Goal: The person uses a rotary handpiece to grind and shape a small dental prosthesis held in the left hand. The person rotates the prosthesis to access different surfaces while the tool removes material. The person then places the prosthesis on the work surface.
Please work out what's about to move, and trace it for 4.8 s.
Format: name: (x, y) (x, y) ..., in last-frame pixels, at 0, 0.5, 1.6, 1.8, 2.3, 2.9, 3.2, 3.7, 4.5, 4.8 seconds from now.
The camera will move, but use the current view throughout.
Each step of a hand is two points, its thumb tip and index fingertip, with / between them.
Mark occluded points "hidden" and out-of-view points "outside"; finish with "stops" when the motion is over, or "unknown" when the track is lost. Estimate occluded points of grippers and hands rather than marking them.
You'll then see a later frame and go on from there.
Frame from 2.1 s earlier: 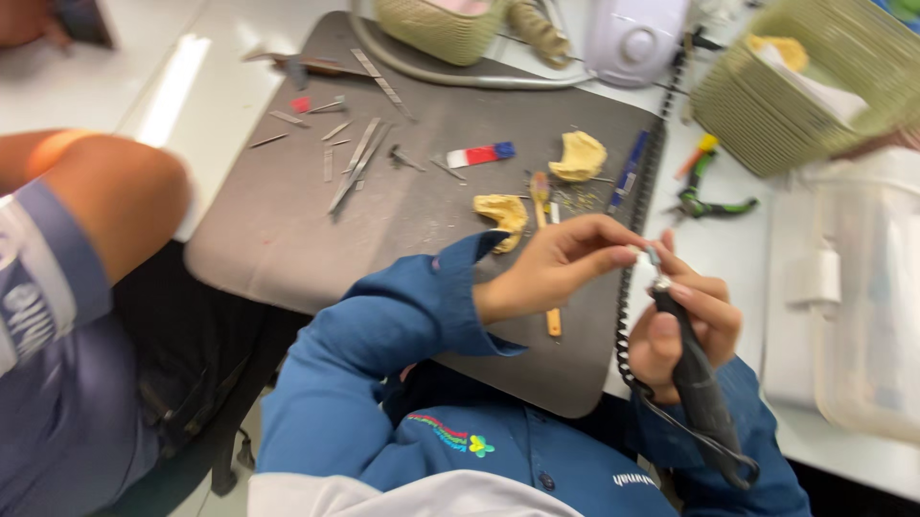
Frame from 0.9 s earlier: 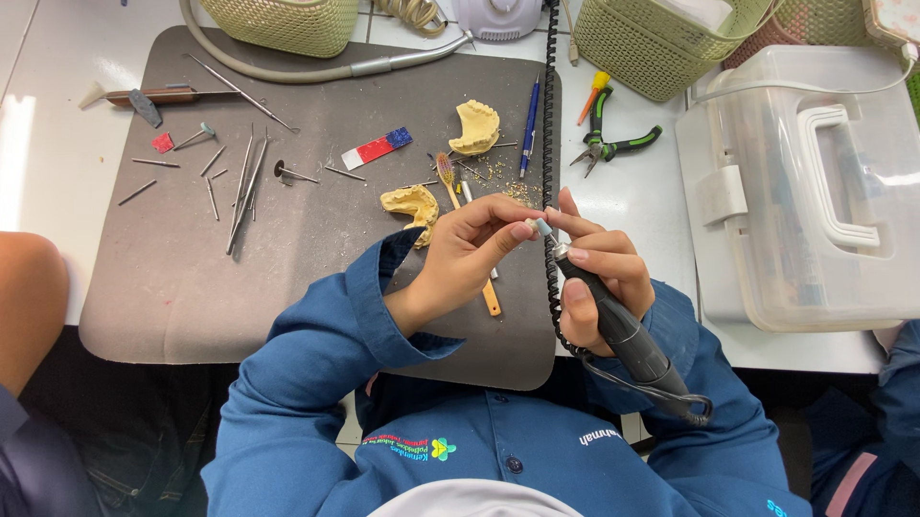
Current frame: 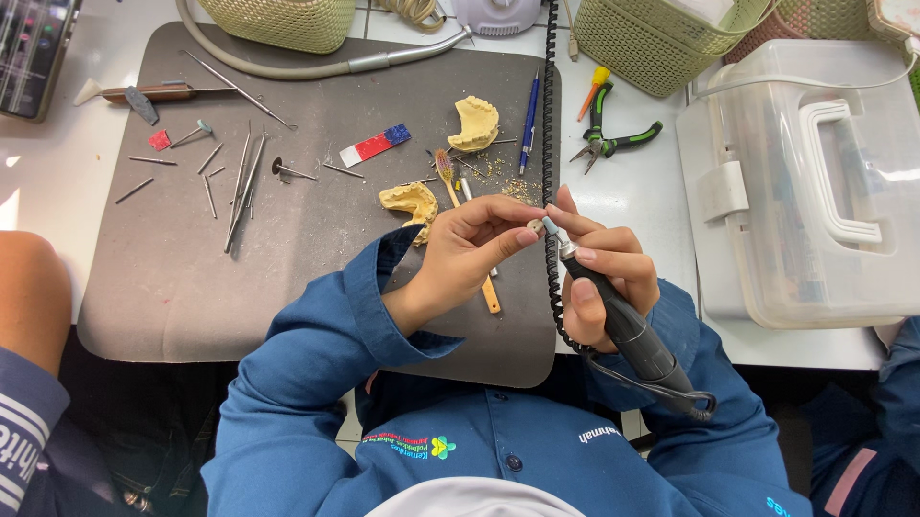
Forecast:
black rotary handpiece: (627, 325) (613, 369) (572, 385) (569, 380) (565, 380) (562, 403) (559, 414) (556, 423) (555, 440) (556, 438)
small tooth-colored dental prosthesis: (535, 225) (521, 261) (488, 277) (485, 270) (478, 269) (472, 279) (469, 290) (466, 298) (468, 323) (469, 324)
left hand: (527, 236)/(536, 213) (516, 273)/(528, 248) (477, 289)/(477, 269) (476, 284)/(476, 263) (469, 283)/(470, 263) (459, 290)/(460, 281) (457, 301)/(460, 292) (451, 302)/(460, 294) (454, 328)/(468, 316) (455, 332)/(466, 313)
right hand: (587, 278)/(591, 254) (573, 318)/(576, 290) (535, 335)/(537, 309) (532, 333)/(533, 309) (526, 332)/(527, 307) (524, 349)/(527, 318) (518, 364)/(519, 336) (517, 373)/(515, 345) (523, 391)/(528, 361) (526, 390)/(531, 358)

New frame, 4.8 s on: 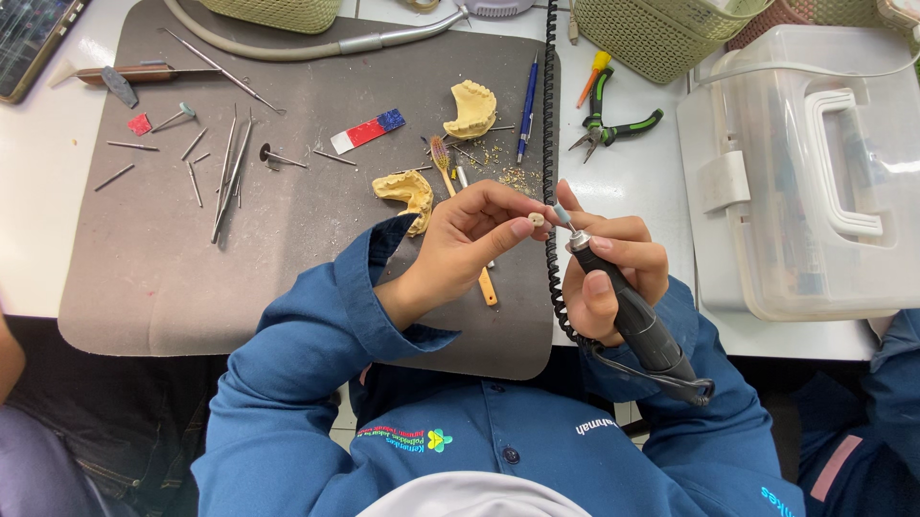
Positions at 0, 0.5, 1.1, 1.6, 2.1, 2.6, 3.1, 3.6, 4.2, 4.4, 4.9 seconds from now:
black rotary handpiece: (632, 316) (629, 285) (594, 295) (630, 271) (650, 278) (647, 307) (631, 312) (622, 315) (617, 314) stops
small tooth-colored dental prosthesis: (536, 218) (531, 199) (496, 215) (532, 182) (554, 182) (562, 220) (546, 221) (534, 224) (530, 227) (527, 228) (523, 224)
left hand: (523, 226)/(533, 209) (518, 207)/(528, 187) (493, 234)/(494, 207) (521, 192)/(528, 169) (550, 197)/(545, 178) (550, 231)/(559, 214) (539, 234)/(542, 218) (528, 237)/(532, 220) (524, 240)/(523, 225) stops
right hand: (599, 274)/(604, 242) (593, 232)/(605, 205) (557, 238)/(573, 212) (592, 220)/(603, 195) (606, 234)/(612, 209) (609, 279)/(616, 253) (590, 283)/(596, 257) (580, 284)/(585, 257) (578, 284)/(585, 257) (572, 289)/(579, 262) (568, 284)/(576, 259)

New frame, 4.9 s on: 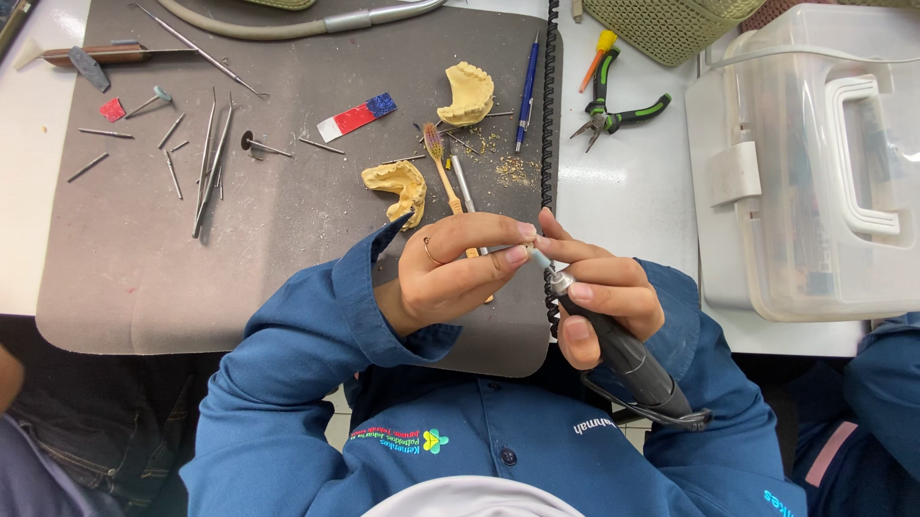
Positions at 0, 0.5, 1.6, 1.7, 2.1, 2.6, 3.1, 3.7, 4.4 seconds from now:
black rotary handpiece: (624, 350) (624, 345) (636, 326) (636, 325) (639, 325) (633, 327) (618, 327) (613, 330) (617, 321)
small tooth-colored dental prosthesis: (529, 246) (526, 235) (534, 225) (534, 224) (534, 223) (533, 230) (527, 230) (521, 225) (525, 217)
left hand: (523, 257)/(524, 247) (520, 250)/(520, 236) (530, 239)/(522, 215) (531, 237)/(521, 214) (531, 236)/(524, 217) (524, 241)/(520, 225) (517, 243)/(511, 228) (516, 239)/(509, 221) (518, 230)/(511, 213)
right hand: (577, 310)/(586, 284) (576, 303)/(585, 277) (591, 284)/(593, 254) (589, 283)/(594, 252) (590, 283)/(594, 252) (587, 289)/(589, 256) (576, 287)/(581, 257) (571, 282)/(577, 258) (572, 273)/(578, 249)

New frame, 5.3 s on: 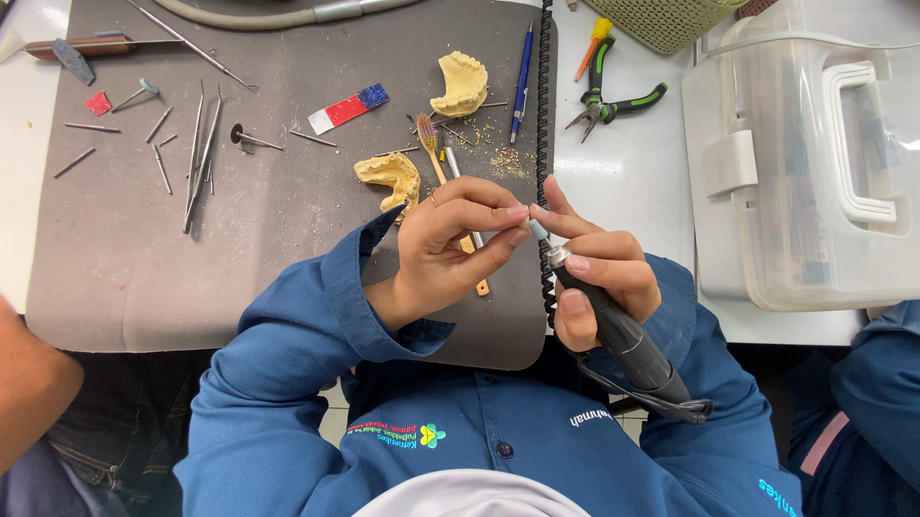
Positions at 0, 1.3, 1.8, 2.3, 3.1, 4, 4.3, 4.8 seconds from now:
left hand: (521, 236)/(515, 215) (523, 235)/(517, 216) (522, 235)/(513, 219) (517, 238)/(507, 221) (509, 233)/(502, 216) (500, 227)/(509, 208) stops
right hand: (577, 285)/(581, 259) (572, 279)/(577, 255) (569, 281)/(574, 258) (573, 280)/(578, 254) (575, 276)/(579, 250) (566, 276)/(567, 249) stops

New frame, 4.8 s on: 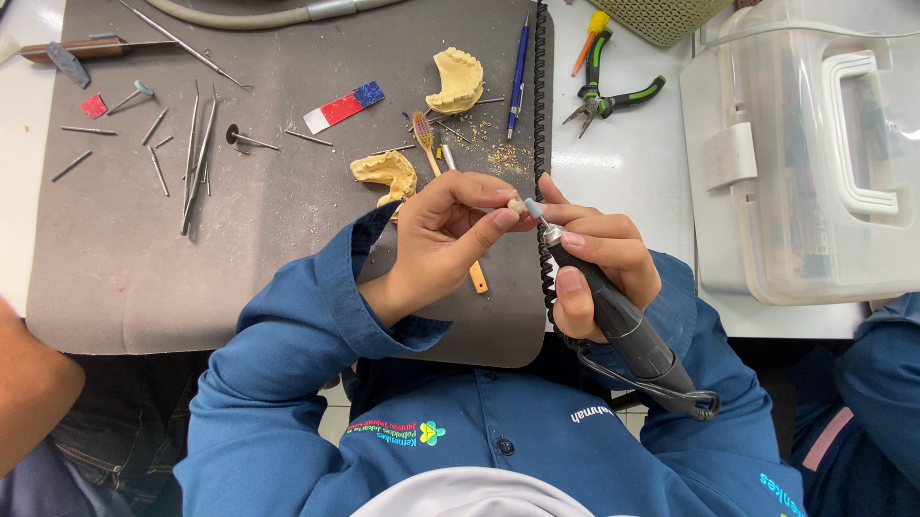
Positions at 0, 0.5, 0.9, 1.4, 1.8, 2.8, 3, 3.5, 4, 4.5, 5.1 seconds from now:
black rotary handpiece: (618, 314) (612, 323) (615, 321) (607, 329) (603, 332) (598, 339) stops
small tooth-colored dental prosthesis: (516, 205) (513, 209) (513, 208) (514, 213) (511, 215) (506, 223) (502, 225) (499, 222) (499, 223) stops
left hand: (504, 219)/(505, 202) (504, 225)/(503, 205) (504, 226)/(502, 207) (505, 231)/(495, 217) (502, 234)/(492, 221) (501, 239)/(491, 224) (498, 242)/(489, 227) (495, 241)/(483, 226) (492, 238)/(488, 218) (490, 241)/(491, 221) (491, 242)/(495, 221)
right hand: (571, 267)/(576, 237) (565, 276)/(569, 248) (570, 271)/(575, 244) (560, 278)/(567, 253) (557, 280)/(564, 257) (554, 286)/(558, 262) stops

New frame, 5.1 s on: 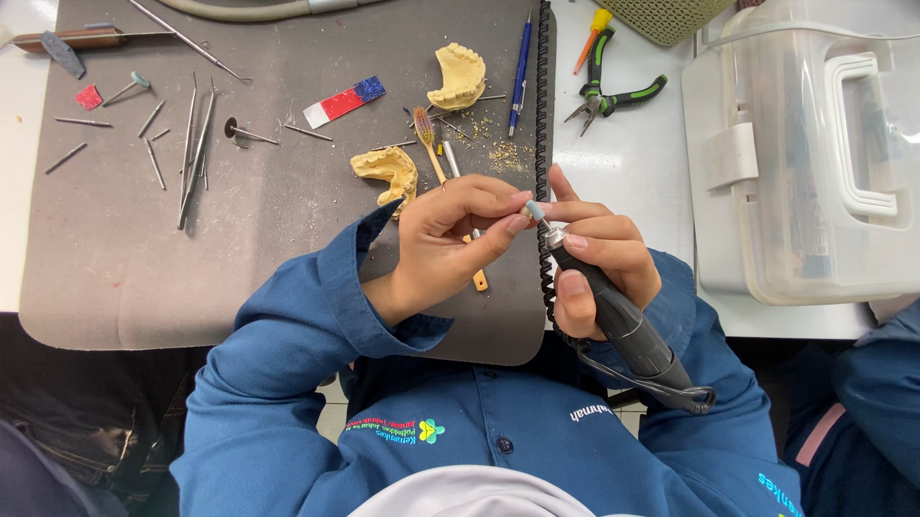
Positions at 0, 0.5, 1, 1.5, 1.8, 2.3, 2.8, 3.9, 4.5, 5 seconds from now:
left hand: (515, 224)/(520, 203) (512, 219)/(523, 194) (513, 217)/(525, 191) (511, 218)/(523, 195) (514, 219)/(519, 196) (516, 220)/(521, 200) (519, 216)/(522, 192) (524, 222)/(523, 197) (526, 227)/(511, 207) (527, 233)/(515, 221)
right hand: (578, 267)/(579, 242) (583, 270)/(588, 244) (572, 268)/(575, 244) (567, 266)/(573, 242) (561, 268)/(568, 241) (587, 261)/(591, 231) (575, 263)/(580, 239) (582, 262)/(592, 234) (570, 266)/(578, 243) (566, 281)/(573, 258)

